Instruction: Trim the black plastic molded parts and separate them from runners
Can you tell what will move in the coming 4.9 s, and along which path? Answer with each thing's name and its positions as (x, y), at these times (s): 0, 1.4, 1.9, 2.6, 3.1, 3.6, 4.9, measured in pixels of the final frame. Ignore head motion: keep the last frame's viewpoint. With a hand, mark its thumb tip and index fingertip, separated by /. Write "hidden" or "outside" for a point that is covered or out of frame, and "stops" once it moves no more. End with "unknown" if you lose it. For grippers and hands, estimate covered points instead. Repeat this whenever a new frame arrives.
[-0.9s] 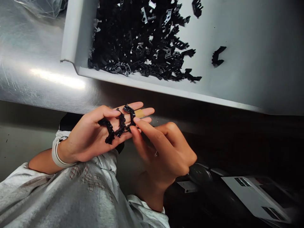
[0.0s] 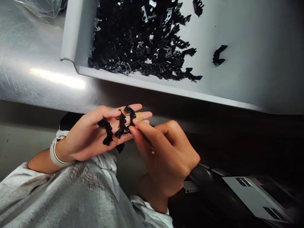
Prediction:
bunch of black plastic clips: (121, 125) (121, 121) (121, 122) (119, 124) (83, 111) hidden hidden
thin metal trimming tool: (153, 151) (143, 159) (142, 165) (137, 168) (156, 168) (121, 157) hidden
left hand: (122, 110)/(140, 103) (120, 106)/(146, 100) (120, 109)/(145, 99) (123, 107)/(149, 101) (82, 97)/(90, 89) unknown
right hand: (133, 127)/(133, 122) (127, 131)/(125, 124) (126, 134)/(124, 128) (123, 135)/(121, 134) (136, 142)/(138, 155) (113, 145)/(112, 150) (116, 144)/(108, 146)

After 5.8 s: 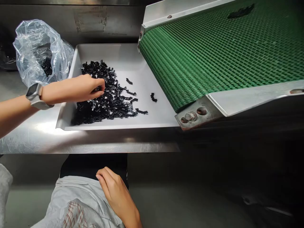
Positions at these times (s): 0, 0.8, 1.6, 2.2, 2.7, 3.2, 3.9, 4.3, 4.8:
bunch of black plastic clips: (97, 89) (81, 96) (84, 102) (99, 145) (90, 148) (84, 133) (89, 148) (85, 147) (76, 140)
thin metal trimming tool: hidden (108, 166) (115, 157) (122, 149) (123, 159) (124, 171) (105, 187) (112, 182) hidden
left hand: (101, 94)/(101, 92) (93, 81)/(89, 86) (100, 100)/(96, 102) (101, 139)/(102, 137) (92, 137)/(99, 144) (82, 134)/(89, 136) (81, 141)/(83, 153) (79, 142)/(82, 155) (71, 136)/(73, 142)
right hand: (99, 174)/(96, 179) (100, 164)/(95, 167) (107, 148)/(103, 148) (104, 140)/(105, 137) (96, 152)/(100, 145) (103, 153)/(98, 146) (96, 157)/(83, 154) (103, 159)/(85, 155) (107, 118)/(104, 115)

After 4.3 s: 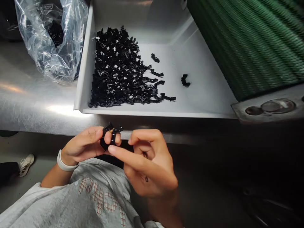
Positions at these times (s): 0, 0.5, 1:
bunch of black plastic clips: (110, 136) (98, 127) (94, 124)
left hand: (103, 129)/(106, 144) (92, 121)/(94, 129) (87, 120)/(91, 125)
right hand: (128, 149)/(110, 145) (128, 103)/(124, 99) (129, 98)/(126, 99)

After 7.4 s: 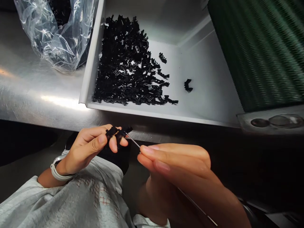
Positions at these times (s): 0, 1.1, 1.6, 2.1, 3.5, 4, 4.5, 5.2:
bunch of black plastic clips: (113, 133) (115, 134) (116, 134) (112, 134) (115, 138) (114, 137) (113, 136) (106, 138)
curved black plastic clip: (125, 132) (126, 133) (127, 133) (126, 132) (130, 135) (128, 134) (127, 133) (119, 134)
thin metal trimming tool: hidden (173, 175) (181, 178) (190, 182) (175, 175) (171, 170) (167, 166) (139, 127)
left hand: (107, 134)/(115, 156) (110, 136)/(120, 157) (110, 133)/(120, 154) (106, 126)/(109, 142) (108, 132)/(112, 152) (108, 130)/(111, 150) (107, 130)/(111, 149) (96, 133)/(103, 152)

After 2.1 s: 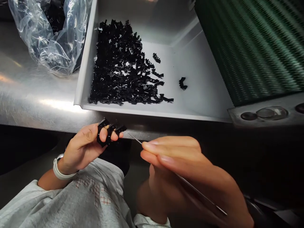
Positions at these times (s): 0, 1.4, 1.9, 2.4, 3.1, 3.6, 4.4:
bunch of black plastic clips: (106, 133) (109, 136) (108, 136) (107, 135) (101, 137) (94, 146) (42, 185)
curved black plastic clip: (119, 130) (123, 134) (122, 133) (121, 131) (113, 133) (104, 142) (57, 178)
thin metal trimming tool: (176, 174) (163, 168) (160, 164) (157, 161) (133, 125) (121, 133) (79, 154)
left hand: (100, 126)/(103, 141) (103, 131)/(107, 151) (102, 129)/(106, 149) (101, 129)/(106, 147) (90, 132)/(98, 151) (76, 144)/(92, 161) (25, 189)/(47, 191)
right hand: (151, 157)/(153, 157) (132, 152)/(126, 151) unknown

